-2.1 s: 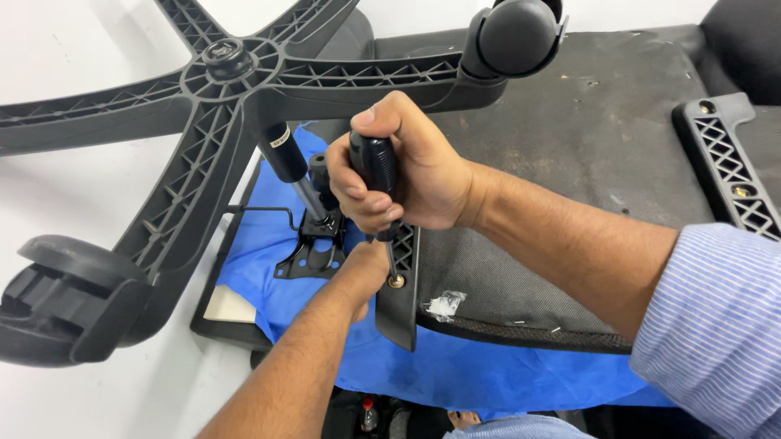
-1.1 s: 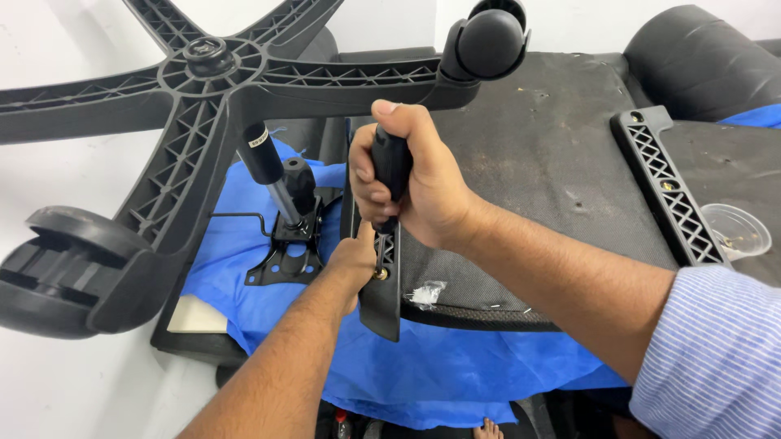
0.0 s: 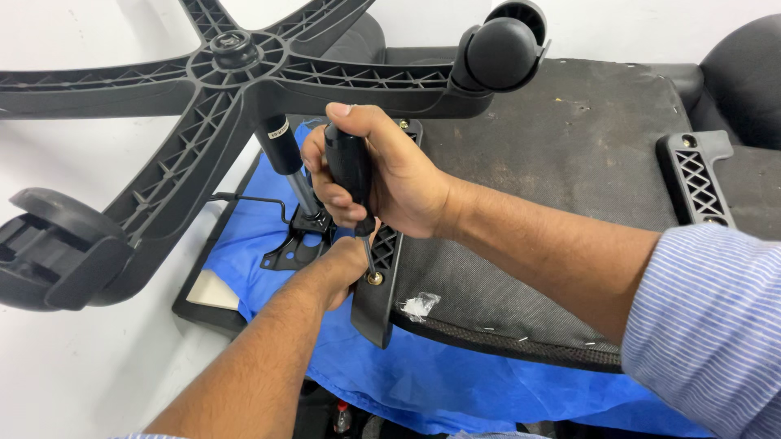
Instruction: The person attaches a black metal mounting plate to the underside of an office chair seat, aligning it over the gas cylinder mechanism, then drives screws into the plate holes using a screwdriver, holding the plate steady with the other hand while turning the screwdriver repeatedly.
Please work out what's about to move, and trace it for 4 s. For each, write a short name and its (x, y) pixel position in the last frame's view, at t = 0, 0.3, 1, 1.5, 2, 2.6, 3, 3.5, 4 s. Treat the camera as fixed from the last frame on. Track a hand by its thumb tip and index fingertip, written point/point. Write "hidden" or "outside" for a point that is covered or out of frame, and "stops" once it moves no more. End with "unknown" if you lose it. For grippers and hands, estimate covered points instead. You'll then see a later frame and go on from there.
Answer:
brass screw: (375, 278) (368, 275) (359, 268) (351, 268) (353, 266) (358, 266) (357, 269) (355, 268) (345, 265)
left hand: (382, 223)/(387, 257) (378, 219)/(391, 254) (374, 237)/(377, 247) (372, 227)/(390, 253) (372, 231)/(373, 251) (383, 251)/(378, 266) (378, 228)/(382, 246) (387, 238)/(385, 254) (376, 220)/(374, 243)
right hand: (338, 103)/(320, 172) (347, 107)/(315, 173) (359, 115)/(328, 166) (348, 102)/(327, 178) (344, 97)/(329, 176) (344, 99)/(317, 171) (324, 112)/(330, 204) (350, 92)/(324, 175) (329, 91)/(312, 159)

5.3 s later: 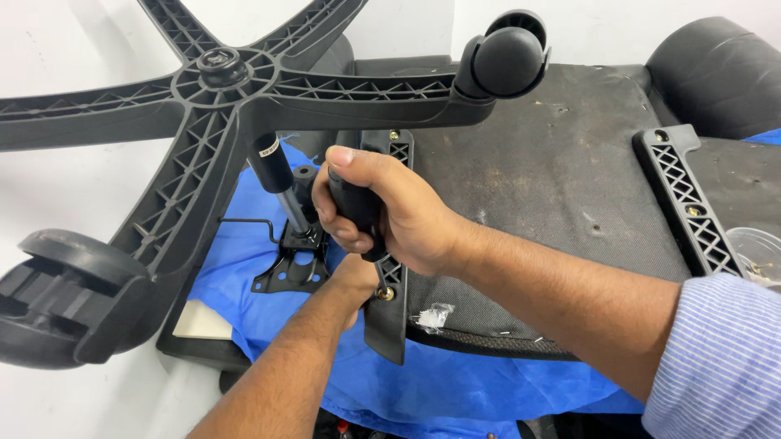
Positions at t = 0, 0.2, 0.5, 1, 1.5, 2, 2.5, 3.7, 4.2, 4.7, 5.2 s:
black-handled screwdriver: (361, 217) (373, 209) (378, 203) (381, 202) (373, 205) (383, 208) (387, 206) (388, 201) (371, 204) (365, 199) (351, 221)
brass screw: (387, 293) (383, 294) (390, 291) (390, 286) (392, 282) (392, 287) (403, 287) (394, 288) (385, 289) stops
left hand: (392, 246)/(397, 263) (384, 241)/(390, 267) (374, 233)/(381, 269) (379, 240)/(383, 272) (380, 244)/(382, 274) (377, 240)/(379, 272) (390, 250)/(383, 270) (374, 242)/(383, 275) (373, 230)/(381, 270) (393, 242)/(402, 267) (393, 224)/(376, 194)
right hand: (340, 149)/(336, 218) (353, 149)/(361, 213) (367, 131)/(358, 181) (365, 143)/(375, 219) (373, 144)/(352, 196) (375, 143)/(358, 183) (377, 141)/(358, 186) (383, 127)/(363, 183) (362, 123)/(352, 173) (362, 118)/(340, 187) (325, 146)/(317, 213)

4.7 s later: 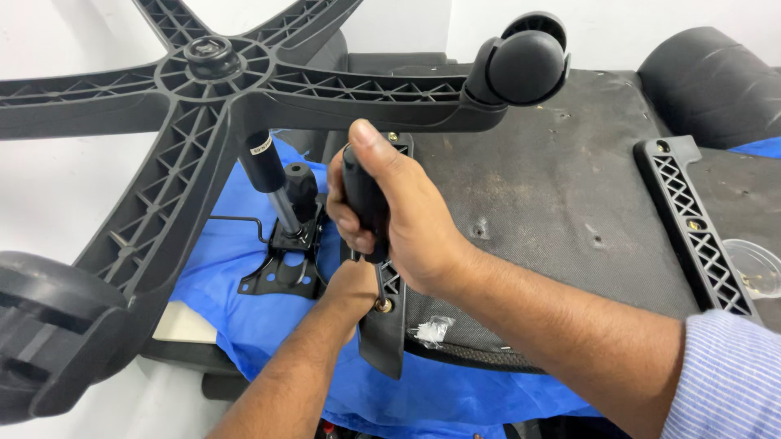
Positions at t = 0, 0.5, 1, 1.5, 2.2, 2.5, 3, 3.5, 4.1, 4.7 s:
black-handled screwdriver: (367, 211) (353, 235) (366, 229) (364, 223) (372, 214) (366, 212) (360, 212) (352, 212) (355, 233) (374, 226)
brass screw: (383, 305) (386, 312) (397, 307) (404, 299) (403, 301) (398, 294) (375, 299) (379, 303) (403, 305) (419, 300)
left hand: (389, 247)/(396, 272) (391, 230)/(373, 198) (337, 210)/(346, 219) (355, 215)/(362, 215) (378, 221)/(363, 210) (378, 235)/(375, 248) (376, 240)/(372, 253) (371, 244)/(364, 254) (385, 230)/(378, 233) (382, 222)/(376, 204)
right hand: (369, 126)/(341, 196) (330, 156)/(317, 224) (354, 158)/(341, 235) (345, 149)/(336, 218) (368, 135)/(348, 211) (355, 132)/(331, 206) (349, 145)/(337, 213) (340, 135)/(327, 208) (330, 155)/(323, 233) (359, 153)/(343, 232)

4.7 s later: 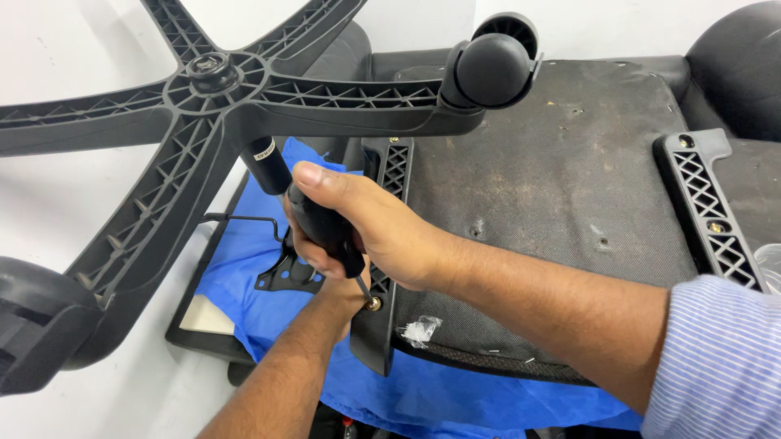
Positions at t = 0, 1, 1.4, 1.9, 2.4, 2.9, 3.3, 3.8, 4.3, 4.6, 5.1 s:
black-handled screwdriver: (331, 232) (328, 215) (323, 218) (315, 224) (330, 225) (330, 224) (342, 209) (332, 222) (331, 226) (324, 230) (345, 247)
brass screw: (373, 302) (348, 311) (338, 314) (336, 317) (352, 313) (361, 312) (358, 317) (338, 319) (332, 324) (333, 322) (350, 327)
left hand: (372, 225)/(373, 207) (372, 250)/(379, 278) (369, 239)/(377, 274) (374, 246)/(379, 277) (384, 268)/(387, 287) (374, 243)/(383, 279) (372, 247)/(388, 280) (369, 243)/(385, 278) (374, 259)/(387, 277) (368, 243)/(384, 274) (372, 259)/(383, 263)
right hand: (307, 164)/(305, 237) (316, 137)/(302, 202) (308, 141)/(310, 218) (295, 145)/(282, 205) (311, 150)/(313, 230) (311, 149)/(297, 208) (326, 127)/(320, 206) (330, 137)/(307, 209) (314, 148)/(328, 240) (308, 142)/(298, 214) (327, 180)/(343, 258)

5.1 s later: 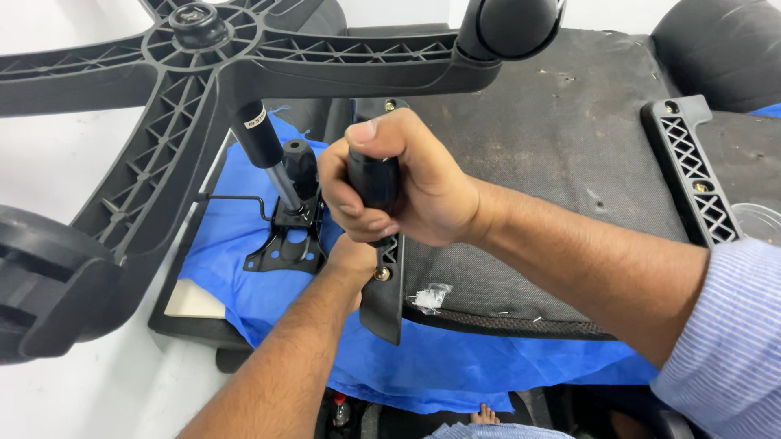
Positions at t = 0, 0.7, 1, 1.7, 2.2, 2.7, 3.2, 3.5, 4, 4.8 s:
black-handled screwdriver: (375, 191) (368, 198) (365, 195) (367, 186) (358, 176) (360, 186) (369, 182) (362, 175) (356, 190) (383, 171)
brass screw: (382, 273) (394, 268) (385, 269) (363, 265) (364, 263) (372, 267) (385, 271) (388, 270) (377, 276) (369, 279)
left hand: (372, 228)/(380, 232) (388, 224)/(393, 244) (389, 229)/(396, 244) (381, 231)/(393, 249) (373, 214)/(386, 249) (387, 221)/(396, 244) (384, 222)/(393, 245) (380, 228)/(386, 250) (387, 230)/(394, 247) (372, 204)/(387, 246)
right hand: (359, 117)/(369, 206) (348, 139)/(346, 201) (335, 132)/(333, 186) (362, 123)/(344, 189) (364, 100)/(338, 165) (354, 115)/(335, 175) (360, 109)/(335, 168) (365, 87)/(331, 159) (349, 98)/(328, 182) (385, 80)/(371, 177)

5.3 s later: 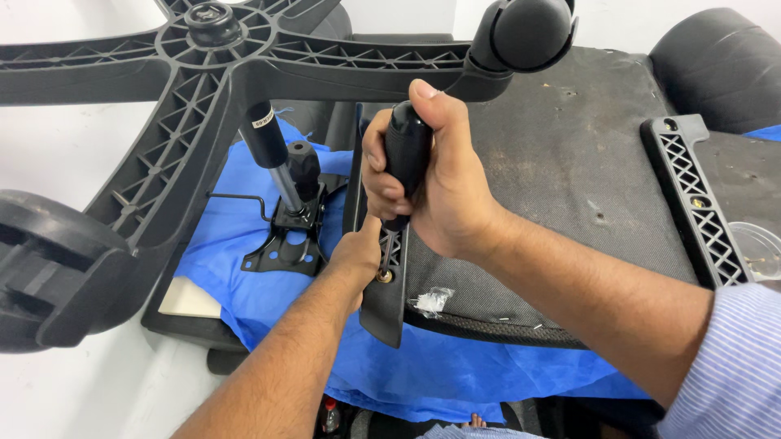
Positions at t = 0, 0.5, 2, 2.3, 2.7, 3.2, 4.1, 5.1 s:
black-handled screwdriver: (404, 171) (381, 175) (371, 173) (382, 172) (367, 179) (378, 189) (377, 183) (371, 191)
brass screw: (386, 276) (389, 275) (382, 272) (383, 274) (390, 274) (407, 279) (397, 276) (379, 275)
left hand: (371, 211)/(381, 245) (369, 215)/(382, 247) (372, 210)/(378, 249) (372, 218)/(387, 251) (377, 243)/(382, 252) (388, 213)/(391, 220) (389, 160)/(401, 177) (393, 234)/(402, 250)
right hand: (421, 78)/(387, 167) (393, 76)/(351, 154) (372, 86)/(341, 159) (380, 83)/(362, 173) (368, 93)/(337, 168) (379, 104)/(349, 184) (386, 88)/(346, 190) (373, 112)/(353, 201)

